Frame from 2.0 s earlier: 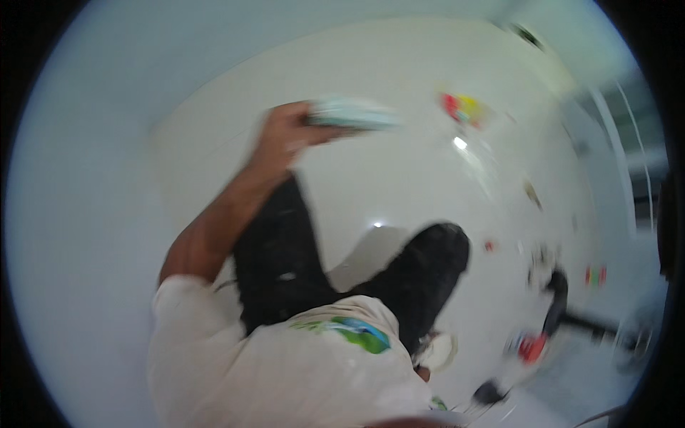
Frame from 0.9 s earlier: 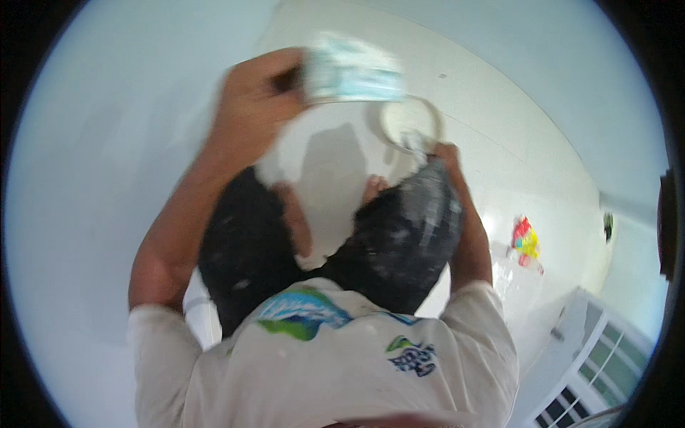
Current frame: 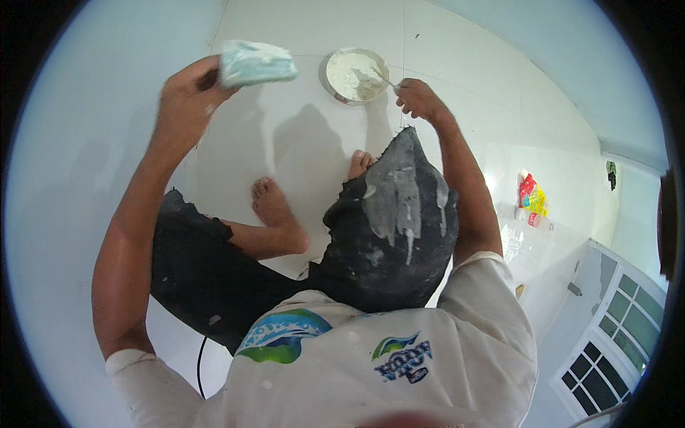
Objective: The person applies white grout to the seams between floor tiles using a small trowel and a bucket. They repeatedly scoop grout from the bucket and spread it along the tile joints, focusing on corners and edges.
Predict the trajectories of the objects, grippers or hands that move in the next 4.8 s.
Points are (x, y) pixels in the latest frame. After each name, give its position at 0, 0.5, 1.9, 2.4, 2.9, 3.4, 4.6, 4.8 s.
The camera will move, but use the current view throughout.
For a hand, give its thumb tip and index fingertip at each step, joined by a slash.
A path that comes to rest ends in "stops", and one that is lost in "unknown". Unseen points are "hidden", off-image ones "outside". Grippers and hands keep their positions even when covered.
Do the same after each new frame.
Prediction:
blue-white rectangular grout spreader: (257, 64) (344, 66) (291, 73) (302, 56) (302, 51) (216, 35) (221, 108) (216, 94)
grout-covered putty knife: (390, 83) (392, 88) (363, 90) (349, 86) (371, 81) stops
left hand: (236, 84)/(237, 63) (336, 83)/(332, 69) (288, 87)/(283, 78) (302, 71)/(296, 58) (299, 62)/(298, 60) (280, 282)/(278, 247) (223, 268)/(224, 221) (228, 266)/(227, 221)
right hand: (396, 93)/(398, 95) (413, 88)/(384, 101) (368, 88)/(362, 92) (359, 101)/(361, 89) (318, 63)/(312, 57) (219, 33)/(222, 31) (221, 102)/(219, 99) (219, 95)/(217, 90)

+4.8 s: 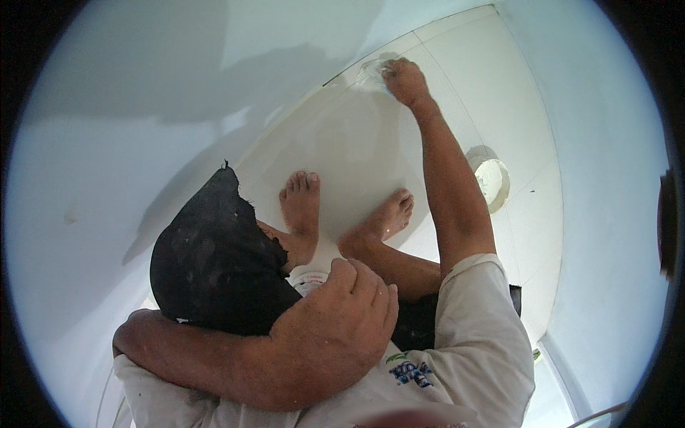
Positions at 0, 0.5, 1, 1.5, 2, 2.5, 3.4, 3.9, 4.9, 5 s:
blue-white rectangular grout spreader: (377, 74) (363, 78) (359, 76) (359, 74) (384, 61) (326, 91) (372, 66) (323, 112) (440, 74) (438, 82)
left hand: (360, 321)/(384, 289) (354, 316)/(379, 283) (350, 308)/(374, 277) (345, 312)/(366, 278) (350, 307)/(373, 274) (342, 312)/(366, 279) (342, 307)/(366, 273) (343, 309)/(366, 277) (280, 226)/(274, 213) (290, 210)/(284, 198)
right hand: (379, 79)/(380, 71) (375, 78)/(371, 70) (371, 78)/(369, 70) (366, 78)/(366, 72) (386, 61)/(387, 55) (335, 94)/(335, 88) (375, 63)/(379, 60) (323, 107)/(321, 100) (453, 71)/(437, 65) (446, 79)/(432, 72)

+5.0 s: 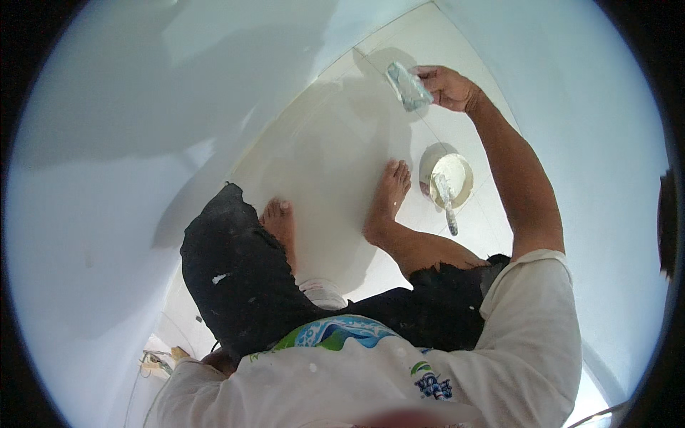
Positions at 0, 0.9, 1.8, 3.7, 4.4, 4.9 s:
blue-white rectangular grout spreader: (408, 86) (351, 69) (354, 65) (335, 78) (331, 74) (366, 55)
left hand: (282, 229)/(275, 218) (157, 338)/(160, 323) (172, 345)/(146, 314) (171, 336)/(154, 307) stops
right hand: (415, 81)/(401, 76) (365, 67)/(353, 65) (364, 70)/(356, 63) (346, 81)/(342, 74) (339, 78)/(337, 72) (363, 55)/(363, 50)

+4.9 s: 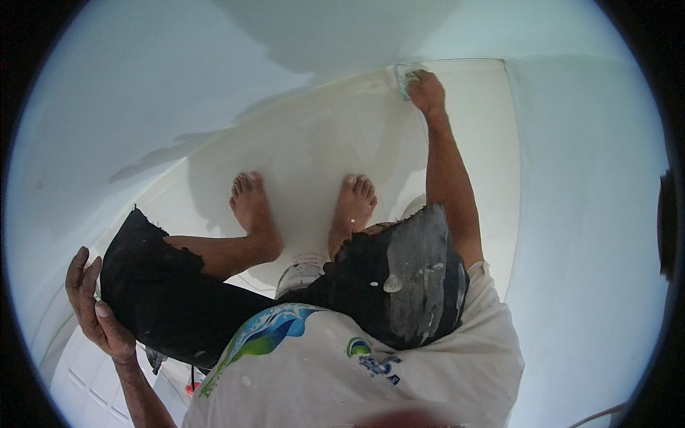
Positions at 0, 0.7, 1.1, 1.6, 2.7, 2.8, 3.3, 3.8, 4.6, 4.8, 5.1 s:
blue-white rectangular grout spreader: (407, 80) (425, 83) (402, 101) (418, 71) (423, 110) (432, 111) (397, 89) (294, 131) (435, 84) (459, 81) (400, 96)
right hand: (403, 80)/(406, 74) (427, 82)/(423, 78) (407, 93)/(408, 85) (424, 76)/(419, 72) (430, 110)/(430, 105) (433, 109)/(434, 106) (396, 88)/(395, 88) (298, 127)/(299, 119) (445, 95)/(437, 84) (462, 85)/(460, 78) (414, 90)/(409, 77)

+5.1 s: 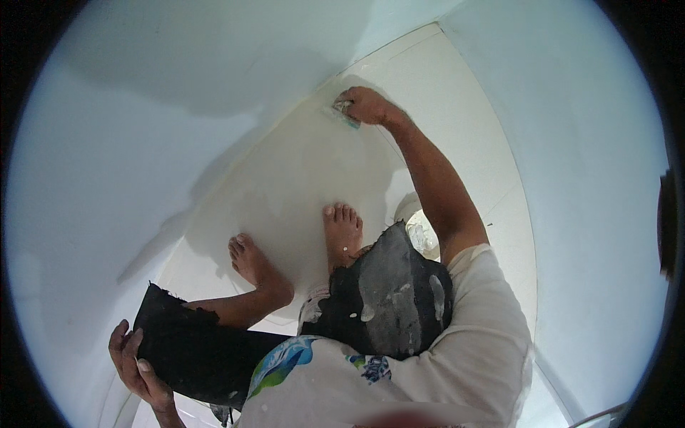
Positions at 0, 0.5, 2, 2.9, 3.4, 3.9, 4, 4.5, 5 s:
blue-white rectangular grout spreader: (345, 112) (351, 102) (315, 101) (337, 86) (326, 92) (313, 104) (342, 77) (333, 85) (348, 79)
right hand: (353, 101)/(346, 91) (358, 89)/(351, 82) (332, 94)/(324, 87) (351, 83)/(339, 81) (337, 96)/(330, 89) (329, 98)/(322, 92) (347, 81)/(344, 76) (343, 89)/(339, 86) (351, 80)/(346, 72)

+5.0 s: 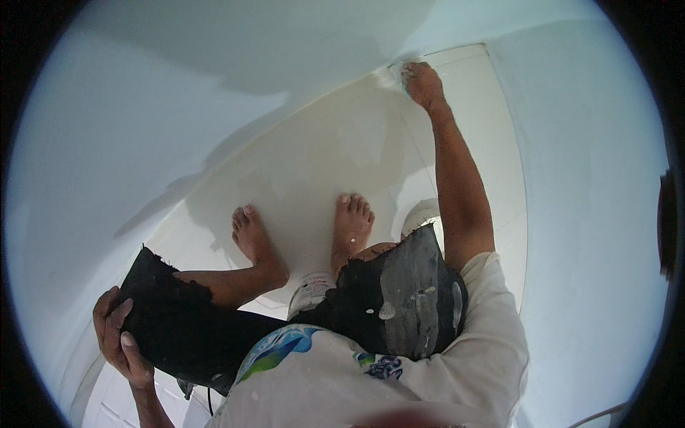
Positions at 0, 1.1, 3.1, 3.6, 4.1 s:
blue-white rectangular grout spreader: (402, 74) (402, 84) (433, 92) (380, 104) (433, 85)
left hand: (127, 331)/(129, 303) (120, 331)/(124, 303) (123, 350)/(125, 316) stops
right hand: (405, 75)/(402, 66) (407, 83)/(405, 77) (433, 106)/(437, 95) (393, 96)/(389, 93) (438, 82)/(436, 82)

